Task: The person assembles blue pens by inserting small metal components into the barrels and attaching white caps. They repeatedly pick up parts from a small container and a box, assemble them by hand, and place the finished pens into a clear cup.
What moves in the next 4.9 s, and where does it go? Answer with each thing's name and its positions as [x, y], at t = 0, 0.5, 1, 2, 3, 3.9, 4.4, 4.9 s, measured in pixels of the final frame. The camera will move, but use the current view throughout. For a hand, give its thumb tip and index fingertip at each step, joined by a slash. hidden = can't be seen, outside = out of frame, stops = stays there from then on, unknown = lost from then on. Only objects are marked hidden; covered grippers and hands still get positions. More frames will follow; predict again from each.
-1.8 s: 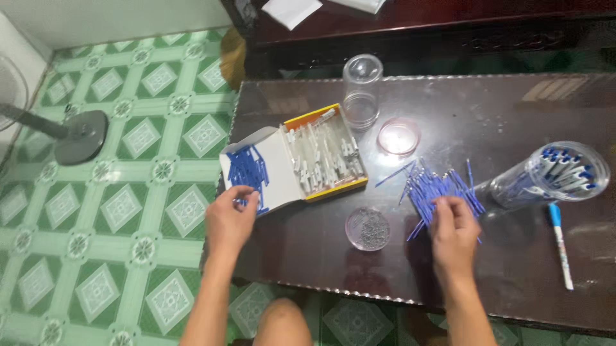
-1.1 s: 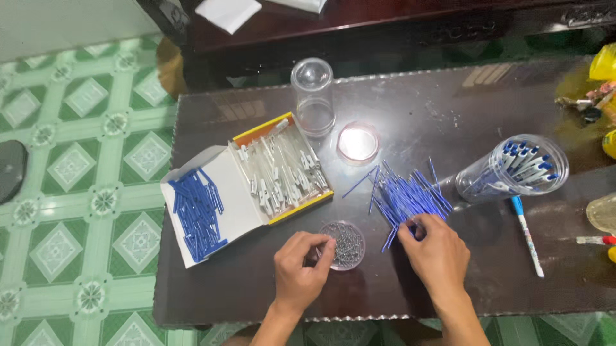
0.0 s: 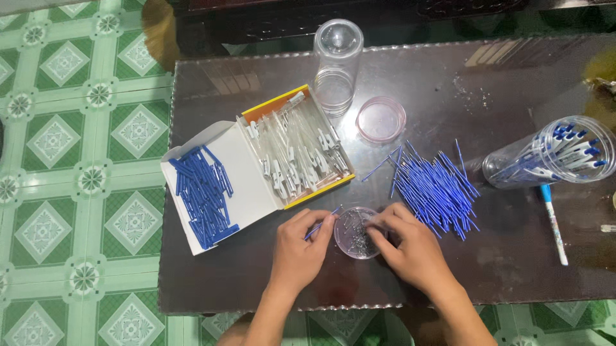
clear pen barrel with white clip: [387, 234] [362, 220] [361, 219] [391, 205] [384, 206] [383, 207] [424, 194] [420, 195]
thin blue ink refill: [321, 224] [318, 217] [313, 217] [341, 225] [343, 229] [361, 217] [384, 209] [384, 210]
left hand: [330, 218]/[336, 224] [322, 211]/[331, 216] [317, 207]/[330, 213] [350, 224]/[357, 226] [349, 231]/[343, 232] [352, 234]/[339, 217] [213, 218]/[207, 224] [320, 227]/[318, 217]
right hand: [371, 232]/[366, 231] [348, 213]/[350, 209] [348, 222]/[346, 214] [364, 218]/[363, 213] [396, 201]/[397, 194] [372, 216]/[370, 209] [411, 201]/[409, 199] [410, 201]/[407, 197]

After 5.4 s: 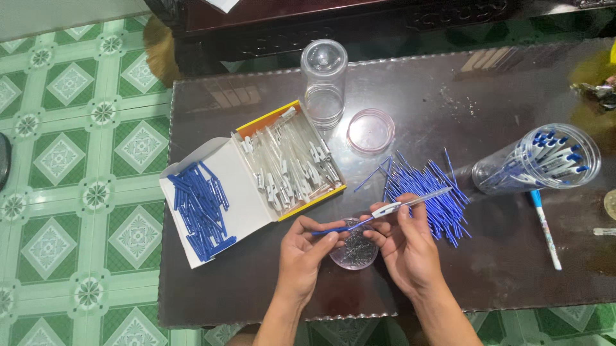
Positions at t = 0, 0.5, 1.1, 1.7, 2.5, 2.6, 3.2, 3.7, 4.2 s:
clear pen barrel with white clip: [411, 202] [408, 202] [412, 204] [382, 216] [385, 217] [386, 216] [421, 197] hidden hidden
blue plastic pen plunger: [330, 231] [331, 231] [333, 230] [335, 233] [338, 226] [338, 227] [371, 215] hidden hidden
left hand: [336, 233]/[325, 232] [337, 235]/[325, 233] [338, 234]/[327, 233] [341, 235]/[341, 234] [333, 228]/[339, 234] [334, 229]/[341, 231] [339, 241]/[340, 226] [325, 230]/[329, 224] [336, 243]/[339, 243]
right hand: [402, 208]/[398, 202] [400, 210]/[397, 202] [401, 210]/[398, 204] [369, 225]/[366, 219] [376, 225]/[372, 215] [375, 225]/[371, 216] [411, 202]/[400, 198] [431, 181]/[422, 182] [286, 158]/[299, 147]

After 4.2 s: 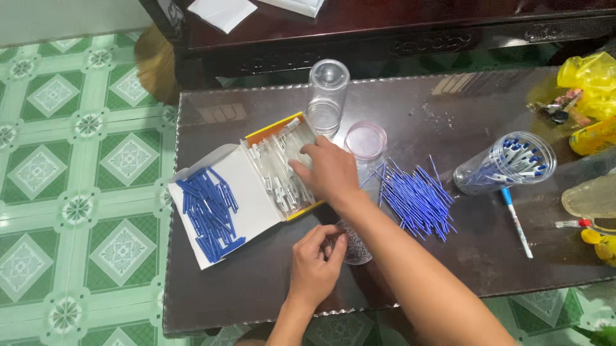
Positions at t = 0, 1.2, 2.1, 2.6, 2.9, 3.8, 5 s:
clear pen barrel with white clip: hidden hidden [444, 216] [438, 219] [425, 226] [415, 231] [394, 244]
thin blue ink refill: hidden hidden hidden hidden [375, 214] [362, 218] [346, 222]
left hand: [343, 237]/[344, 238] [335, 222]/[336, 225] [339, 235]/[334, 237] [342, 235]/[342, 240] [337, 220]/[334, 206] [333, 215]/[332, 210] [340, 217]/[344, 219]
right hand: [292, 162]/[303, 153] [435, 204]/[435, 207] [425, 206]/[422, 207] [419, 211]/[418, 214] [404, 220]/[402, 224] [392, 224]/[389, 226] [365, 240]/[364, 235]

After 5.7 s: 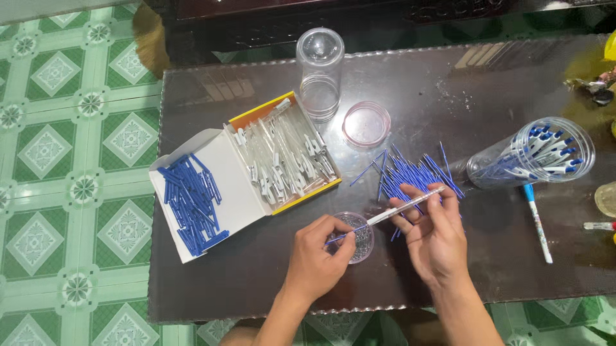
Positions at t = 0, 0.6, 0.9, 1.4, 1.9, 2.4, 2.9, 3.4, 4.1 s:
clear pen barrel with white clip: [404, 206] [365, 219] [372, 215] [420, 194] [427, 193] [424, 192] [428, 190] [428, 191] [403, 199]
thin blue ink refill: [353, 231] [346, 229] [360, 221] [385, 206] [388, 204] [387, 204] [387, 203] [385, 205] hidden
blue plastic pen plunger: hidden hidden hidden hidden hidden [318, 220] [352, 218] [351, 218] [357, 222]
left hand: [350, 235]/[349, 240] [349, 234]/[343, 226] [357, 228]/[349, 221] [332, 217]/[323, 210] [206, 213]/[200, 221] [314, 225]/[320, 220] [348, 223]/[353, 218] [348, 222]/[353, 217] [348, 225]/[353, 226]
right hand: [433, 196]/[432, 191] [359, 229]/[352, 216] [362, 225]/[358, 216] [410, 200]/[408, 195] [416, 196]/[414, 194] [414, 197]/[411, 193] [419, 195]/[416, 190] [418, 197]/[415, 191] [394, 205]/[389, 201]

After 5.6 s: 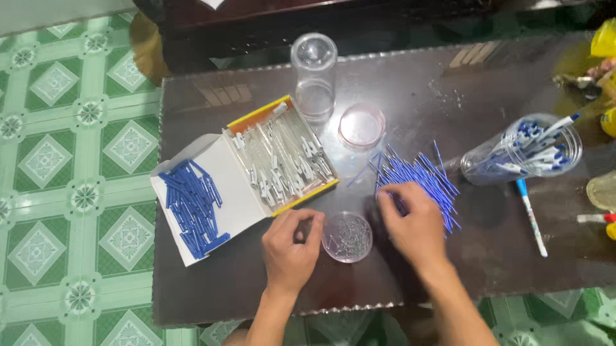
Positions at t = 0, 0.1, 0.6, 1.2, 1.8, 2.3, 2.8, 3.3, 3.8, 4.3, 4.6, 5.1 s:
clear pen barrel with white clip: hidden hidden [355, 171] [416, 201] [431, 199] [425, 205] [413, 215] [393, 223] [395, 224] [385, 228] [371, 226] [409, 185]
thin blue ink refill: hidden hidden hidden hidden hidden hidden [369, 204] [338, 214] [338, 216] [333, 214] [323, 220] [325, 231]
left hand: [319, 215]/[319, 221] [330, 223]/[314, 244] [324, 224]/[311, 242] [201, 219]/[191, 225] [279, 221]/[280, 225] [326, 241]/[320, 245] [313, 216]/[317, 212] [291, 207]/[295, 203] [293, 208]/[298, 205] [310, 213]/[309, 205] [316, 214]/[319, 211] [330, 225]/[333, 230]
right hand: [383, 195]/[380, 193] [341, 193]/[339, 190] [355, 170]/[360, 166] [398, 207]/[410, 200] [411, 197]/[409, 193] [402, 200]/[400, 198] [391, 214]/[387, 213] [369, 222]/[363, 223] [371, 223]/[367, 223] [361, 227]/[358, 226] [352, 235]/[348, 234] [406, 196]/[416, 197]

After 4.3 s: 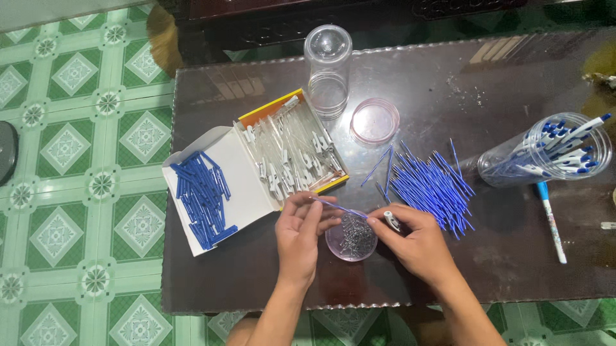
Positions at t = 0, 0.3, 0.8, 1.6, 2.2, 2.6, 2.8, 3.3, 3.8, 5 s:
clear pen barrel with white clip: [393, 222] [378, 220] [419, 180] [393, 195] [366, 208] [370, 208] [393, 193] [438, 180] [424, 180] [406, 187]
thin blue ink refill: [340, 207] [330, 212] [331, 223] [345, 225] [350, 218] [354, 213] [356, 211] [405, 191] [384, 196] hidden
blue plastic pen plunger: hidden hidden hidden hidden hidden hidden hidden hidden [281, 206] [345, 216]
left hand: [317, 204]/[316, 196] [323, 206]/[327, 203] [336, 217]/[339, 222] [348, 226]/[351, 230] [345, 228]/[342, 219] [343, 224]/[338, 216] [348, 226]/[337, 204] [211, 212]/[205, 218] [288, 215]/[295, 207] [354, 219]/[351, 216]
right hand: [368, 220]/[365, 219] [358, 228]/[355, 227] [416, 191]/[426, 192] [385, 205]/[391, 189] [353, 219]/[345, 212] [356, 218]/[348, 213] [379, 203]/[374, 198] [436, 185]/[431, 176] [409, 190]/[403, 185] [389, 200]/[381, 193]

